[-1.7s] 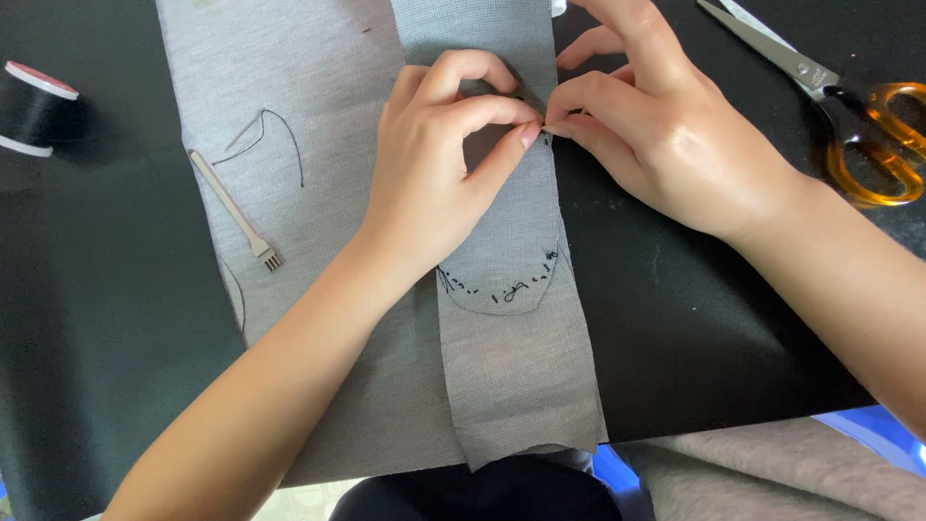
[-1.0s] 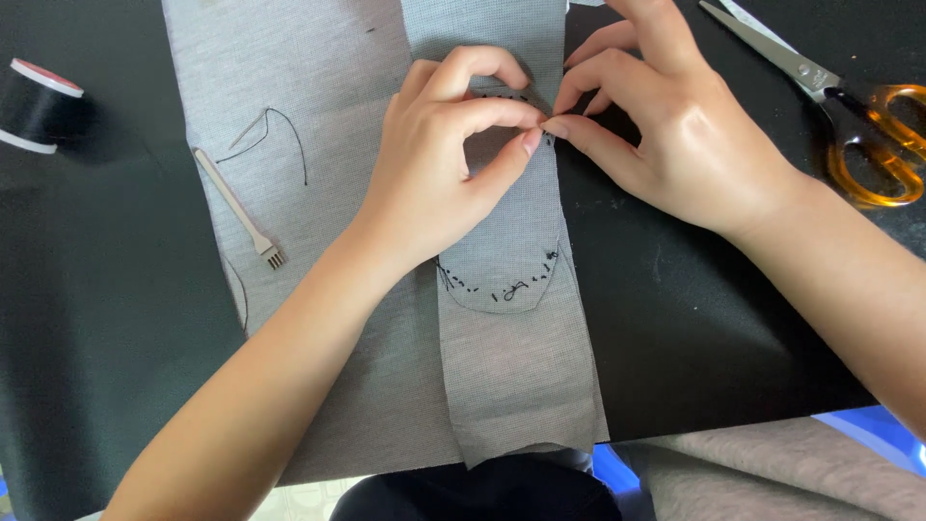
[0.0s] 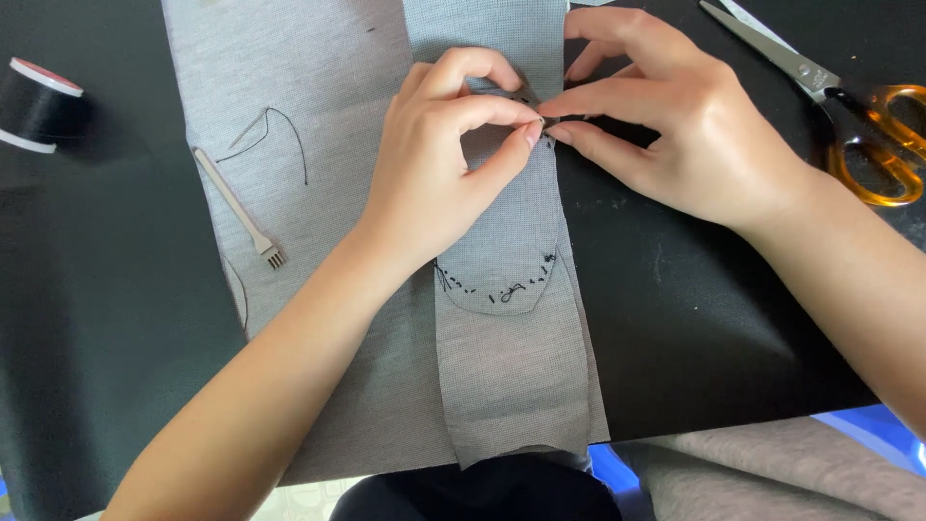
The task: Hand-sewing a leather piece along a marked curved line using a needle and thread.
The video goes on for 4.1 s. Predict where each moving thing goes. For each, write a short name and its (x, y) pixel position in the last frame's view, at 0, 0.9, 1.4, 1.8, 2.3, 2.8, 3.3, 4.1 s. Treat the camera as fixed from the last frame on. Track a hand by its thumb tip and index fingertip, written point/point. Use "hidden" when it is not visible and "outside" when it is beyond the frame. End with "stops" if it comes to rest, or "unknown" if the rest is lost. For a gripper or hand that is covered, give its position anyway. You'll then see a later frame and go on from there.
right hand: (555, 129)/(547, 111) (560, 121)/(569, 114) (559, 130)/(568, 118) (558, 130)/(566, 118) (562, 130)/(568, 121) (565, 133)/(569, 128) stops

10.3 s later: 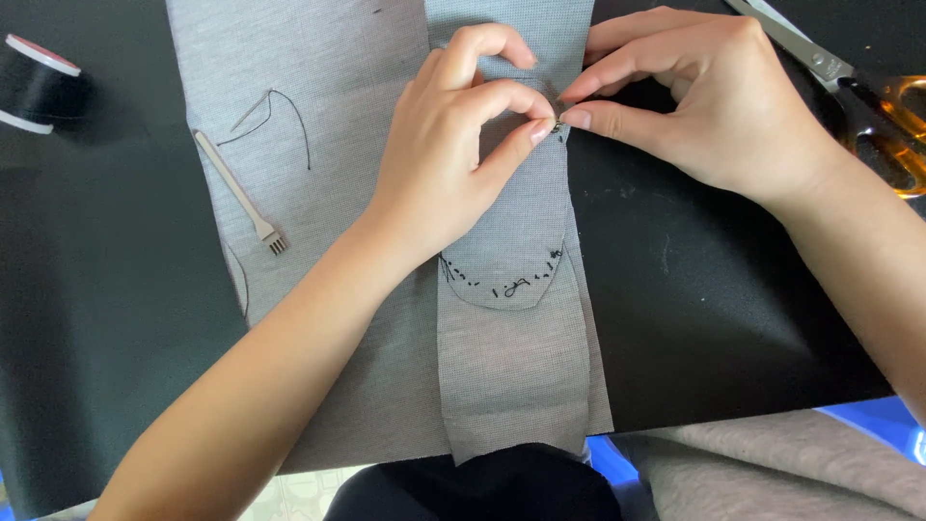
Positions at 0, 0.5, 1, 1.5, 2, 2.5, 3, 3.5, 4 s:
left hand: (547, 119)/(545, 133) (538, 100)/(539, 108) (528, 88)/(536, 95) (530, 107)/(529, 108) (527, 120)/(518, 127) (524, 122)/(517, 125) (515, 113)/(509, 120) (531, 124)/(520, 121) (525, 123)/(514, 131)
right hand: (568, 123)/(567, 98) (566, 119)/(553, 99) (560, 128)/(561, 110) (571, 97)/(573, 95) (576, 101)/(560, 108) (575, 102)/(563, 109) (575, 106)/(564, 115) (557, 126)/(558, 114) (568, 119)/(575, 114)

